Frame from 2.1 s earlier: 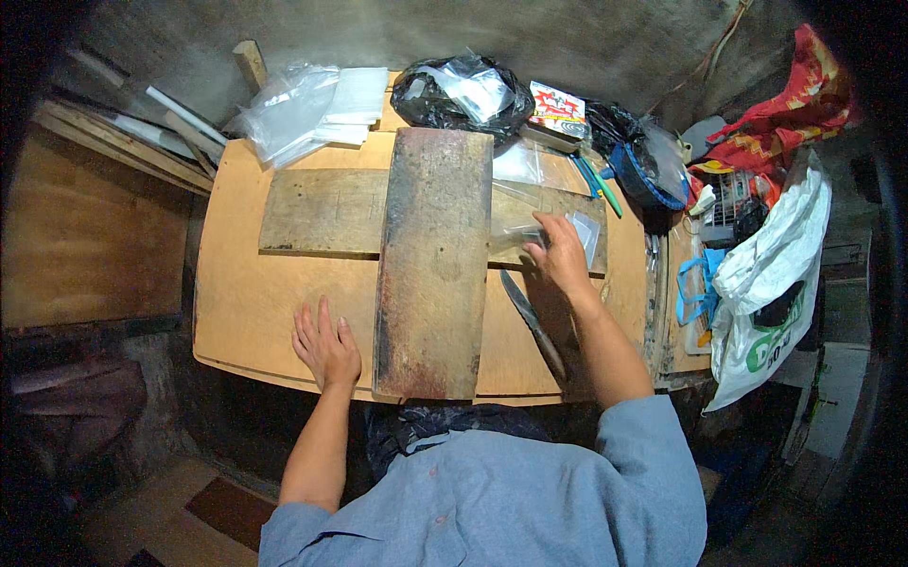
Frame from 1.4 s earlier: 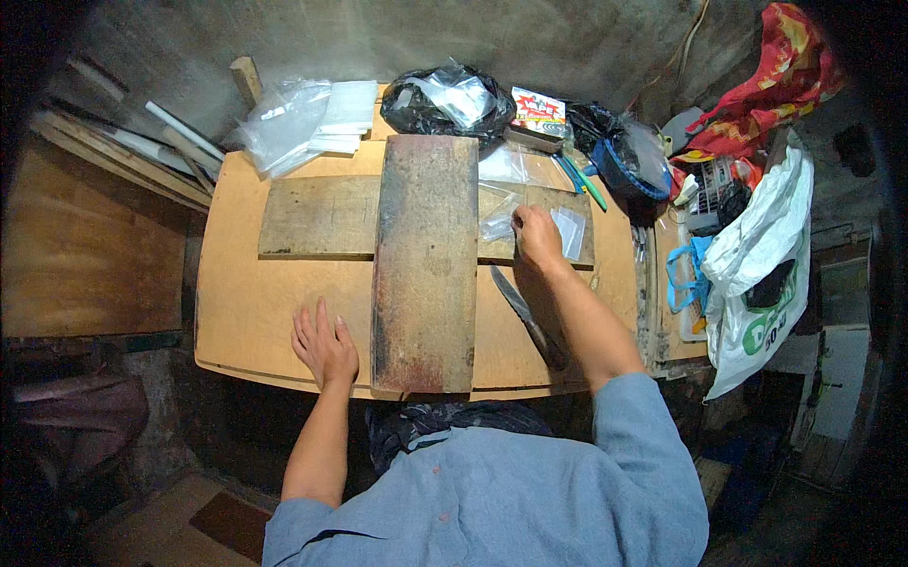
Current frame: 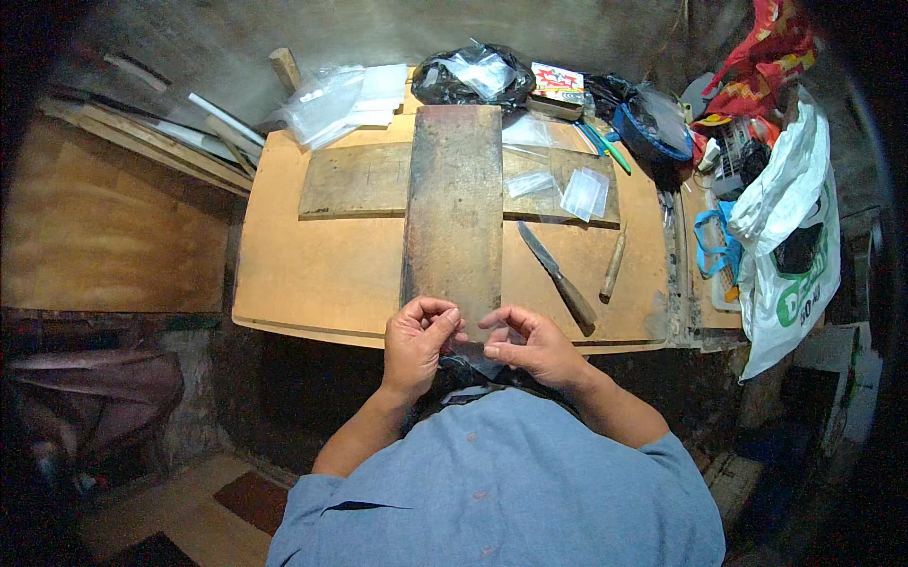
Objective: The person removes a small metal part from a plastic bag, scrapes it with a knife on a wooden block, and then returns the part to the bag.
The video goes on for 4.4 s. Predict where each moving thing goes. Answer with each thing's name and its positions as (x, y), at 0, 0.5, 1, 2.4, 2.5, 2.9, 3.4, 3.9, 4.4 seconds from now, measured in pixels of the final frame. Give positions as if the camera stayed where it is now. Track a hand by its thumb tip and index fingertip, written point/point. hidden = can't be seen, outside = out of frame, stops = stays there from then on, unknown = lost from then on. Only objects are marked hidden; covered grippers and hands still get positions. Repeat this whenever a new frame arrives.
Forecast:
small clear plastic bag: (475, 344) (484, 353) (479, 370) (464, 357) (466, 362) (467, 358) (468, 353) (443, 344) (424, 339)
knife with dark wooden handle: (556, 275) (556, 275) (556, 275) (556, 275) (556, 275) (556, 275) (556, 275) (555, 271) (540, 300)
left hand: (455, 311)/(454, 310) (443, 335)/(446, 337) (452, 370)/(456, 368) (460, 346)/(464, 349) (462, 345)/(465, 353) (459, 332)/(464, 345) (456, 330)/(464, 342) (428, 320)/(436, 337) (406, 311)/(416, 327)
right hand: (491, 343)/(485, 325) (511, 334)/(507, 333) (511, 336)/(501, 318) (474, 348)/(470, 343) (473, 347)/(471, 348) (475, 338)/(472, 343) (468, 333)/(469, 341) (559, 293)/(568, 268) (570, 332)/(567, 308)

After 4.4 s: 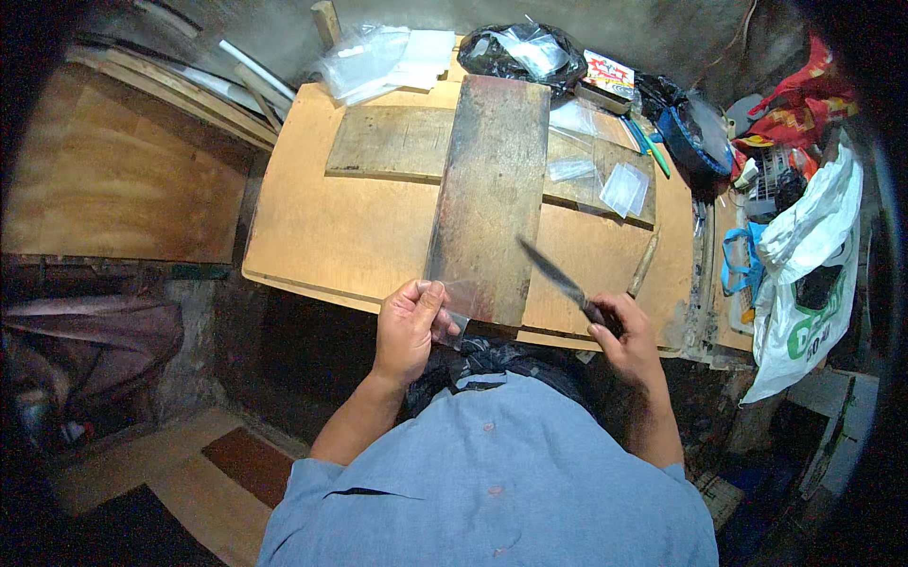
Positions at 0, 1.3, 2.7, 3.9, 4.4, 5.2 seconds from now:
small clear plastic bag: (453, 315) (477, 351) (456, 273) (453, 274) (454, 277) (491, 310)
knife with dark wooden handle: (573, 291) (559, 270) (531, 323) (553, 293) (552, 314) (530, 304)
left hand: (438, 282)/(445, 300) (480, 342)/(479, 343) (436, 271)/(443, 282) (436, 282)/(445, 291) (446, 283)/(457, 293) (490, 325)/(498, 325)
right hand: (598, 328)/(599, 302) (595, 307)/(588, 285) (560, 348)/(562, 325) (576, 324)/(579, 303) (581, 342)/(582, 318) (559, 334)/(559, 312)

